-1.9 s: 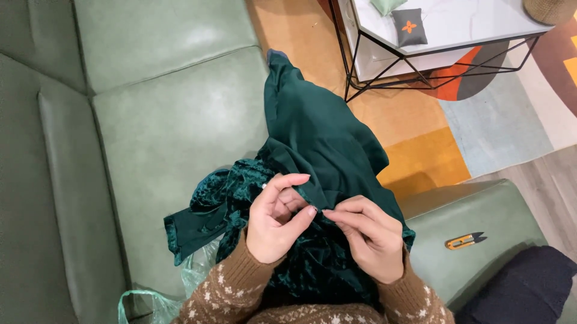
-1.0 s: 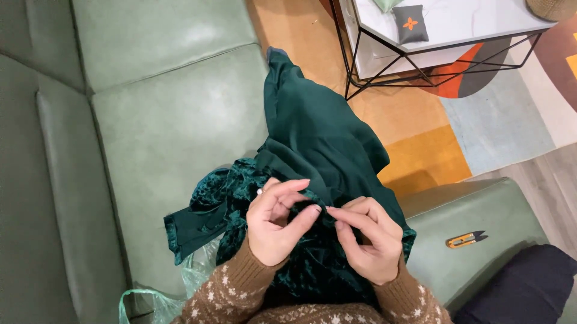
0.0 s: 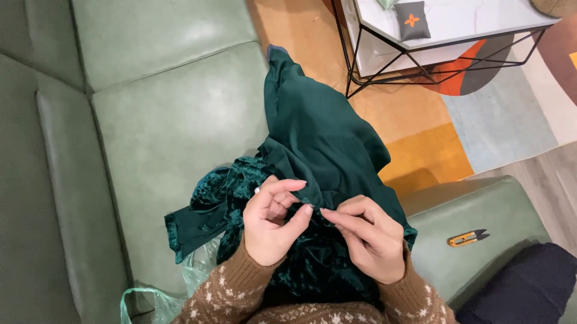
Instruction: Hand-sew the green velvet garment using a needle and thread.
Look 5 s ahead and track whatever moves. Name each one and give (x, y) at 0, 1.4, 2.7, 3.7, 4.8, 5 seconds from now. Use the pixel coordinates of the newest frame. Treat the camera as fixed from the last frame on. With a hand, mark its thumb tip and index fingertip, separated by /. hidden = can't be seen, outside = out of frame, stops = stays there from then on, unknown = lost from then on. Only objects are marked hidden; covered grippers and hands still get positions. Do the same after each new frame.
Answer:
sewing needle with thread: (317, 209) (322, 215) (382, 169) (389, 171) (385, 172) (382, 177)
left hand: (309, 206)/(302, 186) (316, 209)/(310, 180) (343, 224)/(340, 181) (352, 232)/(353, 207) (354, 212)/(345, 204) (340, 202)/(327, 196)
right hand: (338, 216)/(325, 210) (340, 213)/(328, 216) (394, 160)/(392, 167) (400, 164)/(406, 167) (392, 166)/(394, 171) (391, 176)/(393, 179)

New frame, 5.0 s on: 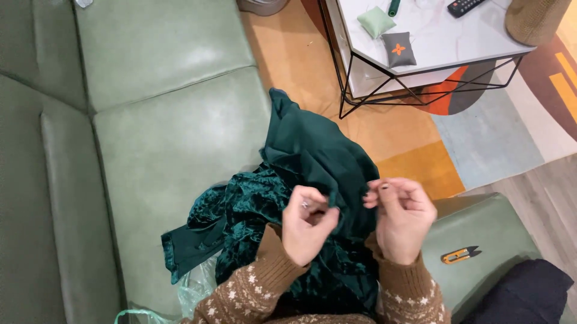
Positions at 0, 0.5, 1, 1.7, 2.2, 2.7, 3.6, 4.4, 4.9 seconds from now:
green velvet garment: (298, 202) (301, 208) (295, 216) stops
sewing needle with thread: (375, 185) (368, 197) (361, 209) (351, 223) (344, 233) hidden hidden hidden (343, 262)
green thread spool: (394, 7) (394, 7) (394, 7) (404, 71) (438, 54) (453, 159) (431, 264) outside outside
left hand: (336, 209)/(324, 204) (249, 173)/(236, 157) (364, 219)/(357, 205) (346, 236)/(348, 233) (344, 233)/(346, 223) (390, 189)/(379, 156) (396, 236)/(397, 214) (340, 288)/(336, 255) (343, 259)/(340, 261)
right hand: (384, 184)/(386, 186) (427, 165)/(429, 162) (378, 204)/(365, 209) (404, 58)/(397, 71) (436, 66)/(451, 57) (466, 161)/(478, 154) (399, 251)/(432, 216) (354, 265)/(354, 268) (334, 266)/(336, 234)

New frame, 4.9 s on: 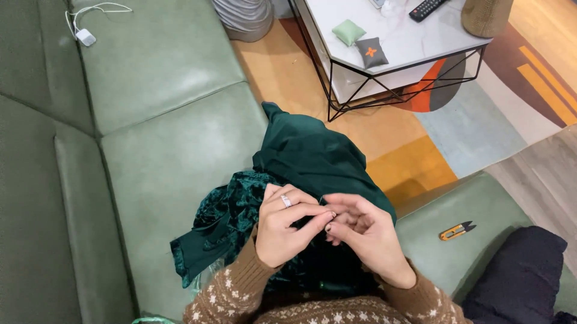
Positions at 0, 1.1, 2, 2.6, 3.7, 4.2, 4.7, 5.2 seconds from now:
sewing needle with thread: (332, 213) (322, 228) (321, 230) (318, 230) stops
left hand: (331, 211)/(329, 213) (317, 228)/(312, 207) (320, 230)/(319, 225) (322, 230)/(323, 226) (319, 229)/(321, 226) stops
right hand: (327, 226)/(326, 199) (330, 235)/(336, 229) (328, 228)/(329, 224) (323, 228)/(330, 223) (315, 231)/(321, 229) stops

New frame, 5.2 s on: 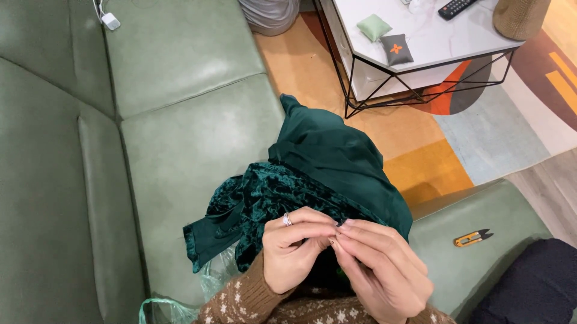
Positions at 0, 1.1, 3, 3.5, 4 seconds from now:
left hand: (335, 231)/(339, 231) (337, 233)/(339, 232) (333, 238)/(334, 235) (336, 241)/(335, 238) (334, 243)/(332, 238)

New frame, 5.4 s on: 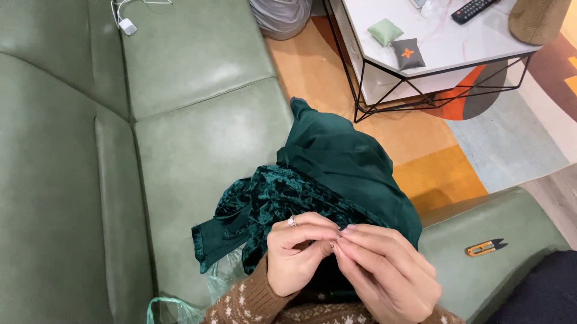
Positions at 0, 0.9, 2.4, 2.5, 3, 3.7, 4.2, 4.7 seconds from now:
sewing needle with thread: (336, 239) (338, 241) (347, 236) (348, 235) (351, 232) (357, 230) (363, 214) (378, 172)
left hand: (339, 238)/(341, 236) (339, 238)/(343, 236) (348, 240)/(347, 239) (350, 241)/(348, 237) (351, 235)/(351, 231) (353, 226)/(352, 229) (363, 211)/(358, 217) (378, 174)/(366, 176)
right hand: (335, 244)/(340, 242) (334, 245)/(341, 244) (351, 230)/(343, 232) (352, 227)/(345, 232) (360, 216)/(350, 215) (364, 231)/(368, 225) (355, 257)/(358, 264) (492, 226)/(508, 234)

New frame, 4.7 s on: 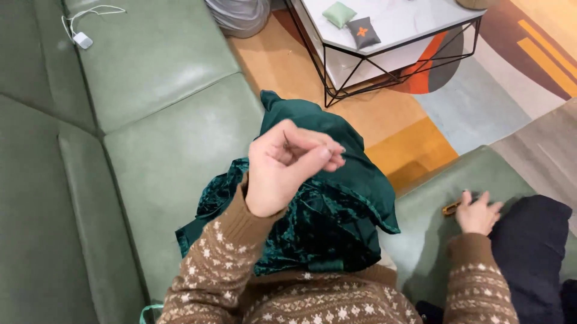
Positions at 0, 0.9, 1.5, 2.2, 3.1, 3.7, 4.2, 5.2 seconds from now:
sewing needle with thread: (328, 148) (309, 102) (289, 104) (282, 92) (292, 128) (235, 104) (215, 98) (199, 119)
orange thread snips: (453, 208) (448, 212) (444, 216) hidden (403, 207) hidden hidden hidden
left hand: (328, 151)/(318, 155) (324, 115)/(308, 112) (302, 113)/(289, 112) (295, 104)/(284, 102) (307, 139)/(308, 131) (262, 108)/(257, 106) (236, 103)/(228, 101) (227, 125)/(223, 127)
right hand: (464, 191)/(480, 196) (367, 239)/(352, 221) (432, 213)/(437, 212) (337, 251)/(336, 247) unknown

